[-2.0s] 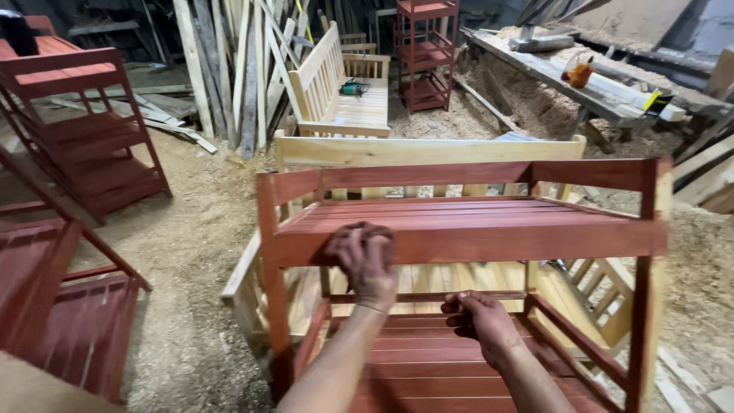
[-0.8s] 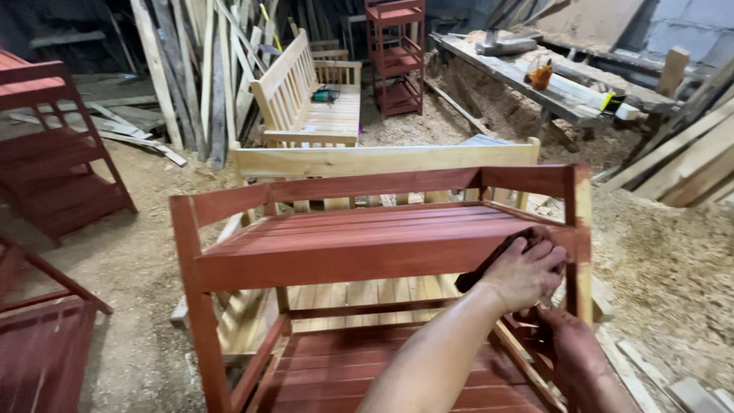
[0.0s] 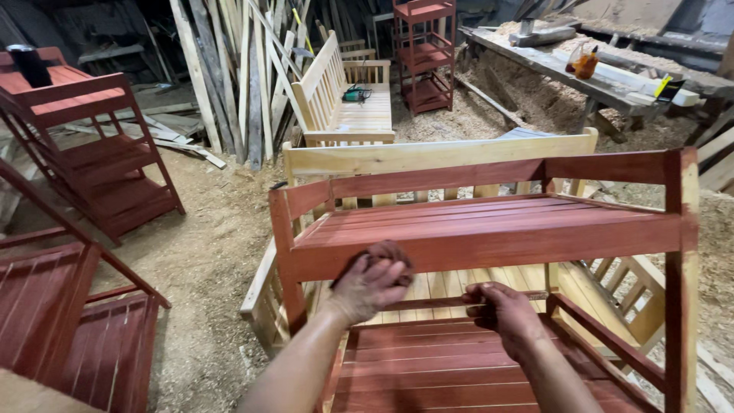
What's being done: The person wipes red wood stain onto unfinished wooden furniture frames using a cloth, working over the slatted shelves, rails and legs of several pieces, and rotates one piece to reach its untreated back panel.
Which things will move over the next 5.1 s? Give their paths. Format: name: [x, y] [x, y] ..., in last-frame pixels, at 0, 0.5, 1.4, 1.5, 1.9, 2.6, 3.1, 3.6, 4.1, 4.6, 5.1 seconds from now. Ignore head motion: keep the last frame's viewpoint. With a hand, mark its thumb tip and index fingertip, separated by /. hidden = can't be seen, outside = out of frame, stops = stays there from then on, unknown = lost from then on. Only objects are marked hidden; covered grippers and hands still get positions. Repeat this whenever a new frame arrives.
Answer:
red-stained wiping cloth: [378, 260] [356, 264] [310, 255] [314, 262] [366, 250] [600, 224] [523, 233] [336, 259] [302, 235] [306, 229] [308, 256]
left hand: [386, 289]/[401, 292] [363, 297]/[373, 293] [313, 239]/[311, 227] [310, 236]/[306, 229] [388, 235]/[380, 224] [653, 240]/[665, 220] [528, 232]/[536, 221] [328, 239]/[334, 233] [295, 227]/[307, 202] [300, 187]/[303, 182] [294, 251]/[287, 222]
right hand: [491, 287]/[473, 292] [472, 295]/[458, 301] [483, 295]/[468, 303] [487, 295]/[470, 302] [523, 289]/[504, 295] [666, 303]/[638, 308] [587, 287]/[566, 292] [508, 286]/[492, 291] [477, 279]/[463, 285] [475, 285]/[460, 289] [455, 302]/[442, 308]

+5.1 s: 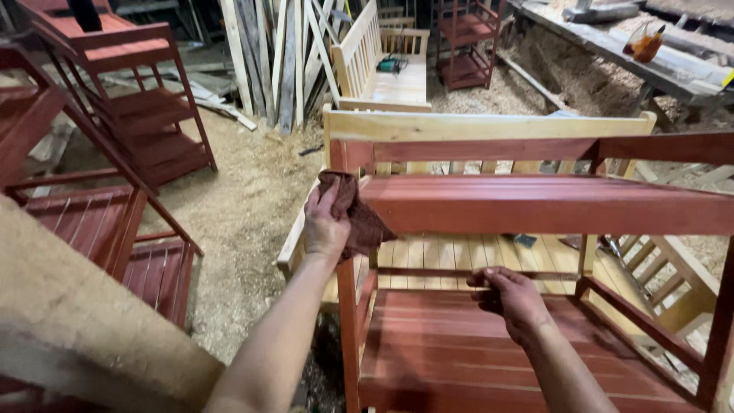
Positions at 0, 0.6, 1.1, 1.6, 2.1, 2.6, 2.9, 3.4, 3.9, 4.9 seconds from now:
red-stained wiping cloth: [354, 213] [360, 200] [355, 230] [352, 263] [401, 327] [381, 365] [373, 359] [492, 367] [359, 353] [465, 351]
left hand: [342, 208]/[338, 179] [383, 221]/[372, 177] [362, 256]/[365, 215] [348, 251]/[346, 233] [406, 321]/[409, 305] [402, 364]/[383, 339] [388, 353]/[372, 340] [520, 379]/[504, 350] [379, 361]/[371, 349] [484, 342]/[485, 343]
right hand: [493, 271]/[479, 276] [493, 274]/[479, 280] [489, 280]/[476, 284] [483, 277]/[470, 280] [487, 304]/[475, 310] [510, 357]/[496, 360] [529, 367]/[515, 369] [552, 375]/[539, 375] [536, 373]/[522, 374] [619, 412]/[605, 410]

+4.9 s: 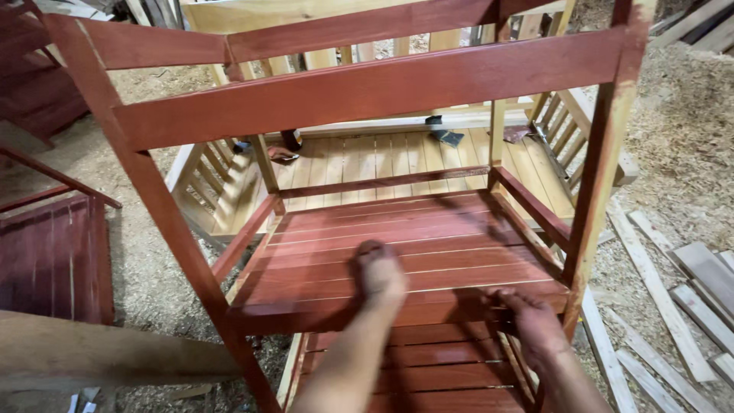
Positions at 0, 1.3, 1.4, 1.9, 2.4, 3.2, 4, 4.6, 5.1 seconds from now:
red-stained wiping cloth: [369, 259] [275, 258] [308, 248] [488, 235] [305, 231] [454, 241] [618, 53] [615, 105] [607, 39]
left hand: [389, 247]/[389, 248] [300, 253]/[290, 253] [331, 244]/[322, 243] [506, 241]/[502, 236] [325, 230]/[325, 228] [475, 248]/[485, 230] [635, 92]/[671, 65] [621, 145]/[658, 119] [649, 69]/[668, 49]
right hand: [505, 293]/[493, 293] [471, 265]/[460, 266] [475, 265]/[464, 266] [523, 278]/[513, 275] [474, 257]/[464, 257] [573, 251]/[557, 245] [696, 241]/[666, 233] [684, 195]/[657, 188] [712, 210]/[678, 204]

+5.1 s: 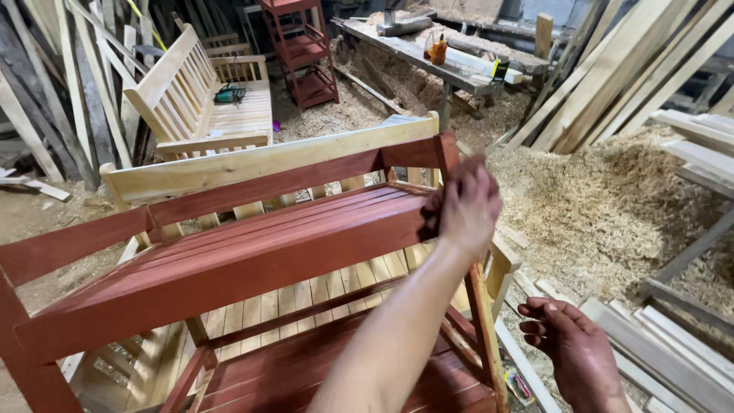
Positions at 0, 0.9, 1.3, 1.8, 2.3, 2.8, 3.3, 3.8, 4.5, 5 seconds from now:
red-stained wiping cloth: [452, 195] [472, 234] [483, 332] [479, 308] [483, 317] [482, 372] [460, 305] [480, 402] [469, 374] outside
left hand: [482, 213]/[489, 199] [457, 269]/[487, 268] [480, 370]/[482, 370] [473, 346]/[494, 333] [482, 356]/[489, 350] outside/[499, 405] [487, 342]/[489, 346] outside outside outside
right hand: [552, 307]/[533, 305] [549, 347]/[530, 343] [555, 359]/[535, 353] [566, 375]/[543, 370] [556, 371]/[536, 365] [585, 410]/[563, 400] [585, 401]/[565, 393] outside outside/[555, 412] outside

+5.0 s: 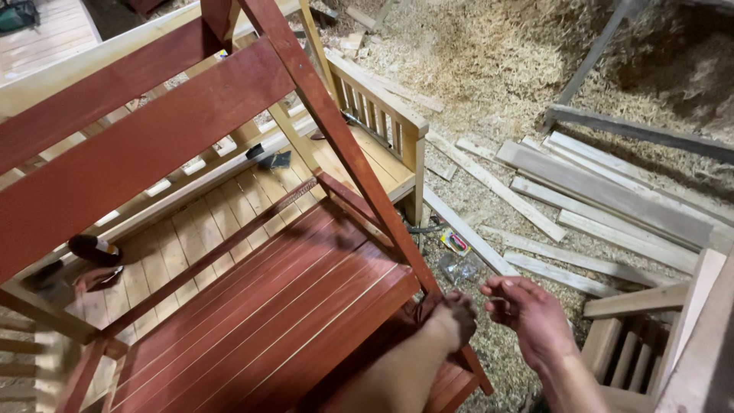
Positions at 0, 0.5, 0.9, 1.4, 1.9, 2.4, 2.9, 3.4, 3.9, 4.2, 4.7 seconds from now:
red-stained wiping cloth: [434, 307] [400, 246] [387, 224] [346, 128] [345, 105] [334, 116] [387, 205] [339, 119] [374, 194] [411, 243] [346, 119]
left hand: [464, 333]/[463, 328] [432, 269]/[435, 264] [403, 222]/[366, 209] [354, 121]/[316, 116] [356, 98]/[320, 81] [363, 118]/[314, 105] [391, 192]/[368, 176] [353, 100]/[317, 79] [395, 189]/[378, 176] [388, 223]/[401, 225] [355, 109]/[320, 107]
right hand: [512, 283]/[494, 284] [494, 246]/[478, 245] [478, 218]/[459, 220] [471, 194]/[454, 198] [462, 187]/[444, 192] [476, 185]/[458, 190] [469, 187]/[451, 193] [443, 188]/[426, 193] [459, 191]/[440, 196] [469, 195]/[449, 201] [448, 182]/[429, 190]

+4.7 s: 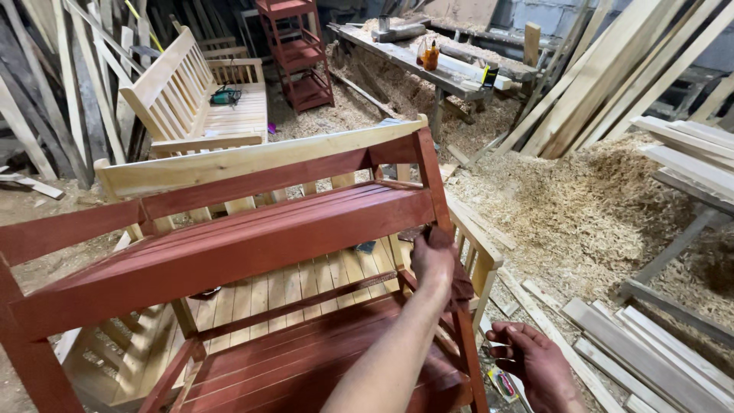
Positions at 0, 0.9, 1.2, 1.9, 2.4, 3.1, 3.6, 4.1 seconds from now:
red-stained wiping cloth: [445, 255] [453, 235] [430, 140] [419, 201] [453, 295] [453, 407] [452, 382] [448, 262]
left hand: [455, 251]/[428, 240] [464, 267]/[472, 247] [432, 166]/[449, 137] [448, 225]/[453, 205] [462, 337]/[470, 313] outside [489, 406]/[484, 398] [465, 284]/[477, 272]
right hand: [513, 329]/[496, 330] [542, 318]/[526, 315] [539, 312]/[521, 310] [530, 333]/[513, 331] [553, 377]/[534, 372] [589, 410]/[568, 405] [586, 384]/[568, 380] [520, 340]/[504, 339]

